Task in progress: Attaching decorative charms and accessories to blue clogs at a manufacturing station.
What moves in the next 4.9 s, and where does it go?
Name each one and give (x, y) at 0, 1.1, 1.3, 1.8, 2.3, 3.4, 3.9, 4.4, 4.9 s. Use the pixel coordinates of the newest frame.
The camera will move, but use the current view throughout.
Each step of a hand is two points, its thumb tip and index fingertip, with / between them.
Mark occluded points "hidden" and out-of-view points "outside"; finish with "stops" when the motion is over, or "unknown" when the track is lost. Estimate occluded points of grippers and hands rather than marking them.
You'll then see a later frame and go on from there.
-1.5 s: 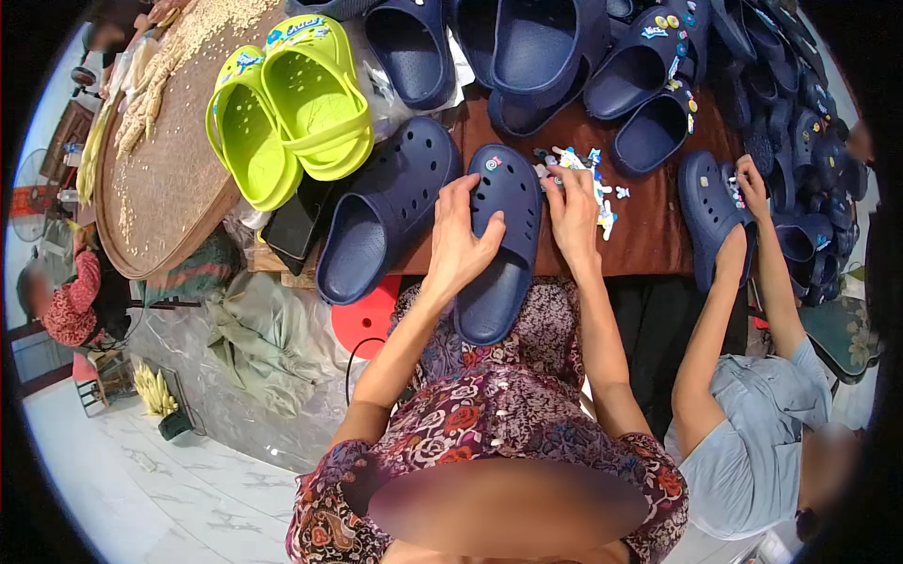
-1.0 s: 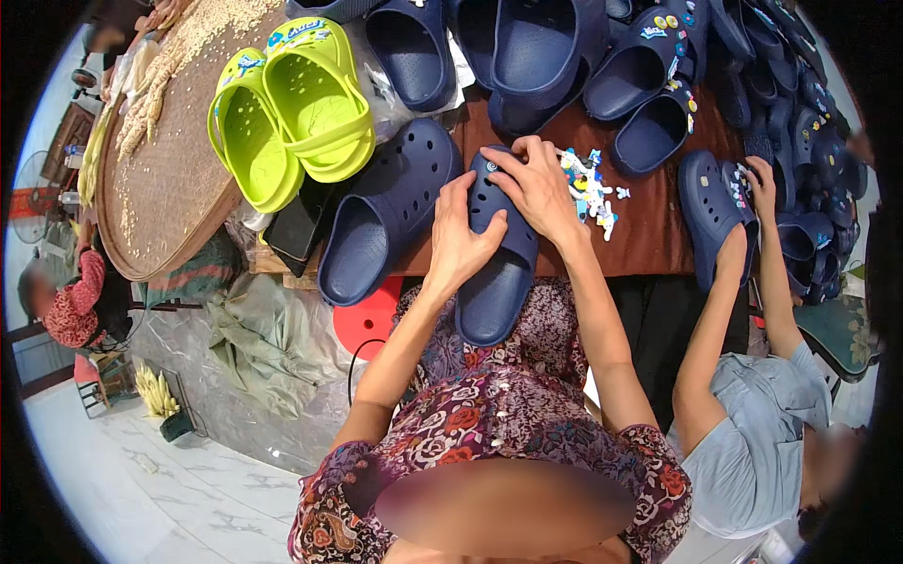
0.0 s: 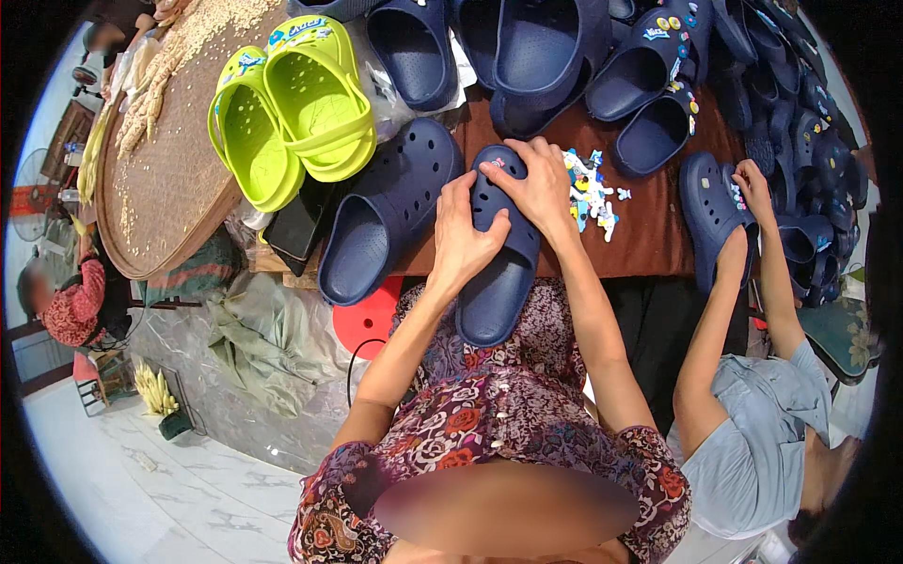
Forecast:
navy blue clog: (501, 245) (501, 245) (502, 244) (480, 212) (479, 84) (450, 13) stops
navy blue clog: (388, 210) (388, 210) (388, 210) (388, 210) (388, 210) (411, 212) (463, 225) (499, 231) (502, 239)
small pink charm: (498, 164) (578, 167) (554, 189) hidden hidden hidden hidden hidden hidden
left hand: (499, 213)/(471, 173) (489, 255)/(463, 209) (474, 255)/(460, 215) (432, 225)/(422, 180) (397, 220)/(374, 187) (425, 232)/(413, 214) (481, 255)/(464, 236) (515, 271)/(500, 240) (469, 257)/(470, 235)
right hand: (485, 168)/(511, 146) (575, 176)/(578, 164) (565, 200)/(562, 189) (512, 288)/(523, 246) (508, 182)/(512, 149) (473, 97)/(469, 91) (507, 179)/(500, 162) (554, 165)/(549, 154) (539, 146)/(551, 129)

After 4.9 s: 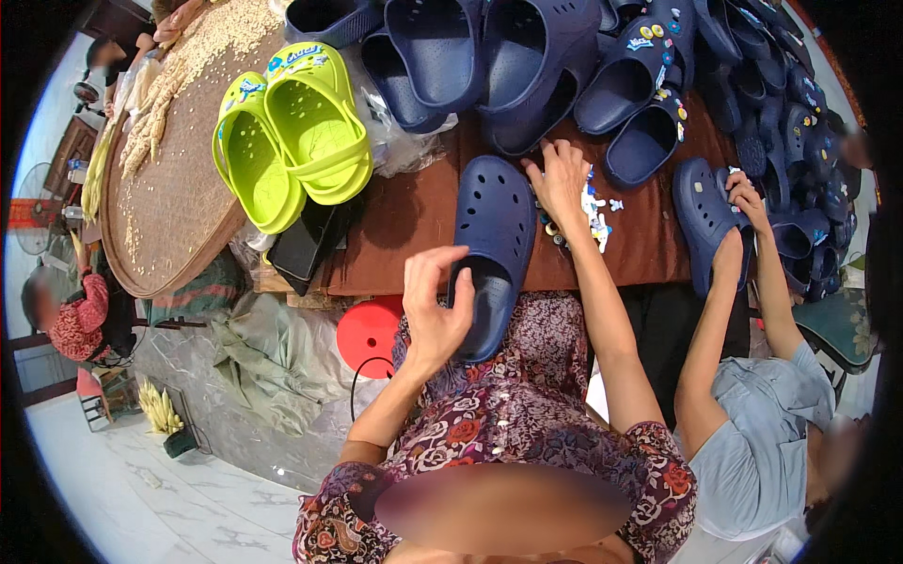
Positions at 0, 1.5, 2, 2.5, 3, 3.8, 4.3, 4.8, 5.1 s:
small teal charm: hidden hidden hidden hidden hidden (544, 232) (544, 233) (522, 242) (521, 239)
left hand: (463, 273)/(462, 252) (510, 253)/(505, 261) (508, 257)/(510, 245) (509, 258)/(511, 244) (507, 264)/(508, 250) (501, 255)/(498, 259) (500, 253)/(501, 259) stops
right hand: (529, 162)/(540, 144) (542, 198)/(549, 187) (529, 233)/(534, 224) (527, 226)/(529, 217) (525, 230)/(521, 217) (555, 236)/(559, 226) (542, 239)/(551, 231) (527, 240)/(523, 234) (526, 242)/(525, 232)

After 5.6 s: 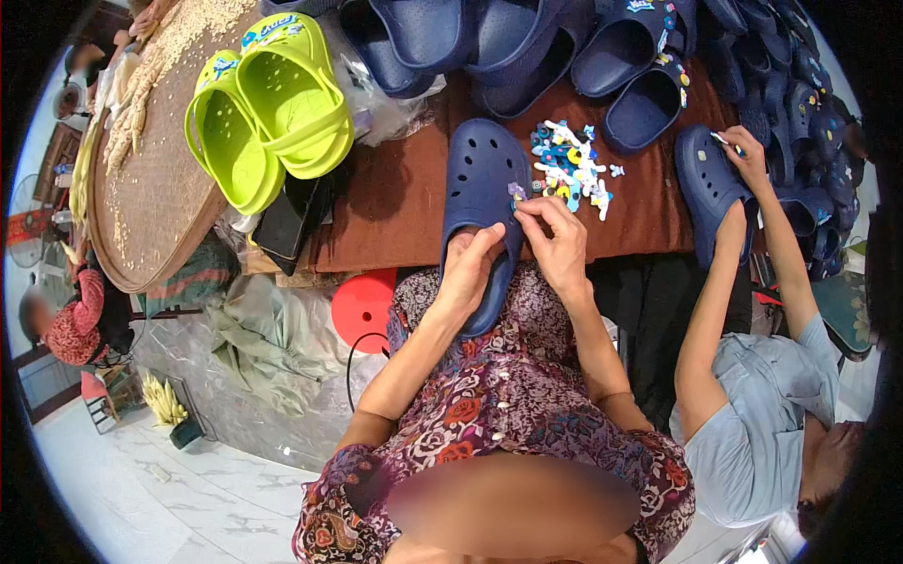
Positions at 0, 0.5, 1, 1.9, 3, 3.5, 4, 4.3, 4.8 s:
small pink charm: (538, 185) (538, 185) (537, 187) (516, 218) stops
left hand: (495, 226)/(501, 228) (492, 224)/(492, 233) (488, 226)/(490, 238) (490, 227)/(504, 238) (490, 226)/(504, 230) (473, 259)/(473, 242) (454, 234)/(459, 197) (449, 236)/(460, 200) (451, 247)/(459, 210)
right hand: (522, 214)/(522, 205) (545, 205)/(540, 192) (542, 195)/(544, 179) (520, 228)/(523, 216) (519, 232)/(519, 218) (547, 200)/(548, 188) (544, 187)/(549, 183) (557, 191)/(560, 182) (553, 183)/(552, 175)

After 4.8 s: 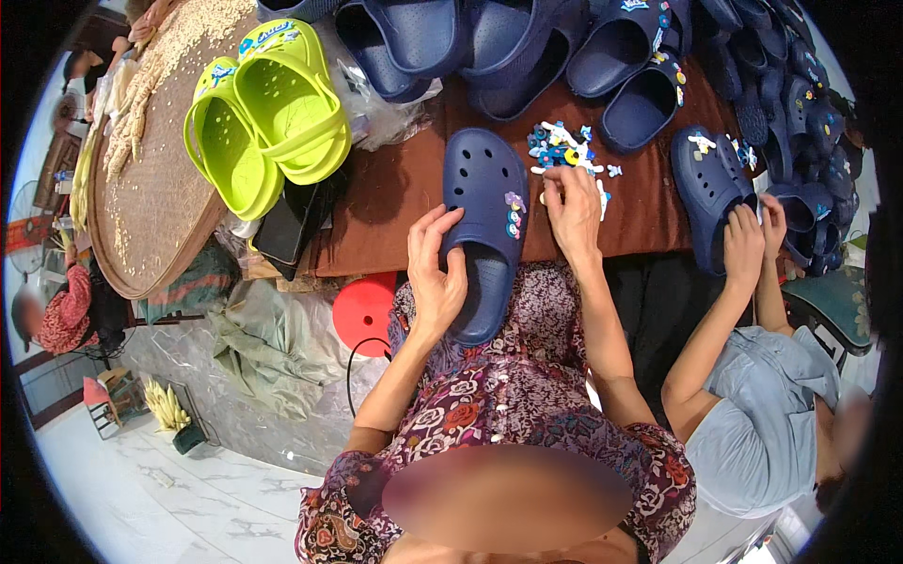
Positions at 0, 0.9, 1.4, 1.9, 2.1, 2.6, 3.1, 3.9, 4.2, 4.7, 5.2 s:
round yellow charm: hidden (525, 189) (517, 186) (514, 178) (510, 169) stops
left hand: (449, 250)/(457, 213) (462, 236)/(465, 201) (460, 236)/(465, 201) (461, 234)/(466, 201) (460, 235)/(466, 200) (461, 234)/(466, 200) (456, 233)/(467, 201) stops
right hand: (550, 184)/(549, 176) (529, 182)/(530, 177) (518, 186)/(522, 179) (517, 179)/(518, 172) (511, 172)/(513, 164) (507, 169)/(506, 159) (508, 172)/(507, 160) (508, 172)/(505, 161) (506, 170)/(509, 165) (502, 173)/(509, 165) (507, 166)/(511, 146)

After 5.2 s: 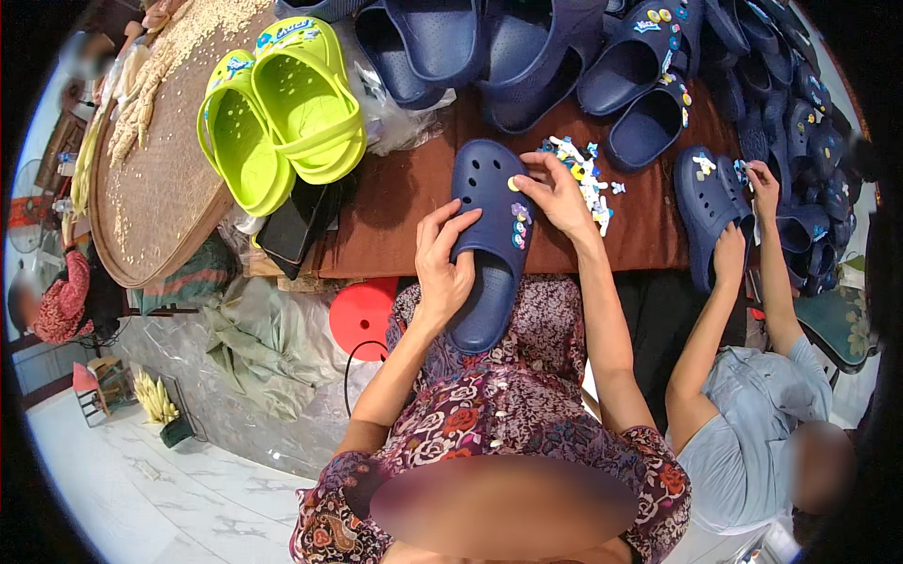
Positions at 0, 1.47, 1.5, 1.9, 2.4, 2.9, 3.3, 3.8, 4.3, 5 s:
white cartoon character charm: hidden (510, 158) (504, 160) (490, 161) (476, 164) (481, 164) (484, 163) (480, 164) stops
left hand: (458, 246)/(474, 213) (447, 224)/(456, 202) (446, 219)/(456, 198) (451, 184)/(455, 162) (464, 158)/(459, 144) (473, 155)/(473, 145) (473, 153)/(466, 142) (475, 154)/(464, 139) (441, 173)/(447, 159) (452, 208)/(446, 186)
right hand: (514, 178)/(518, 158) (524, 164)/(525, 157) (519, 163)/(518, 156) (506, 159)/(504, 150) (486, 159)/(484, 150) (498, 166)/(503, 149) (490, 171)/(504, 143) (490, 172)/(503, 143) (509, 164)/(507, 150) (555, 172)/(552, 161)

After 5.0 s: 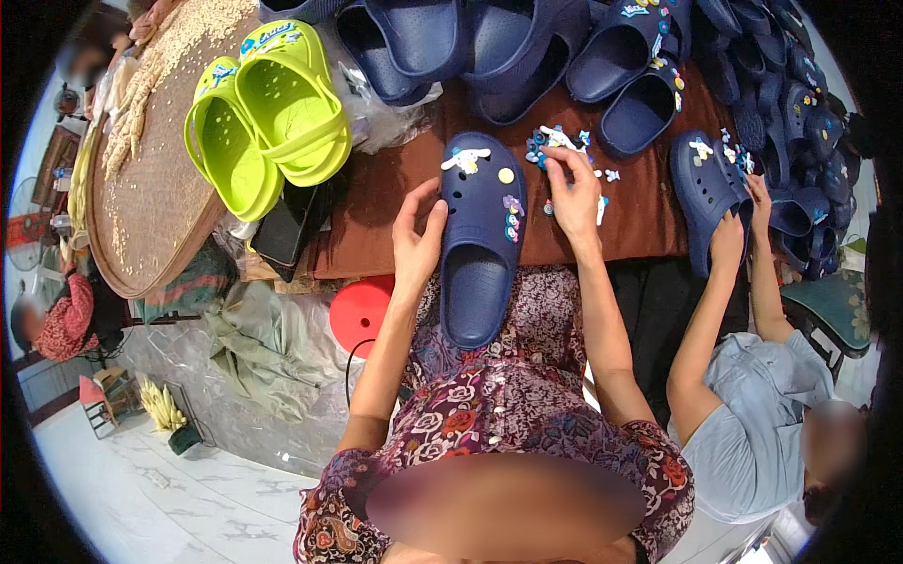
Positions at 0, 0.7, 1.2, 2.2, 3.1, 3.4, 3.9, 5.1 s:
round blue charm: hidden (546, 165) (517, 173) (532, 159) hidden hidden hidden hidden
left hand: (444, 203)/(438, 181) (445, 212)/(442, 191) (444, 198)/(445, 180) (442, 201)/(443, 184) (462, 189)/(459, 177) stops
right hand: (547, 162)/(544, 151) (545, 167)/(548, 157) (521, 174)/(523, 164) (533, 164)/(540, 152) (471, 179)/(476, 172) (475, 174)/(479, 171) (478, 165)/(488, 143) (476, 166)/(478, 146)

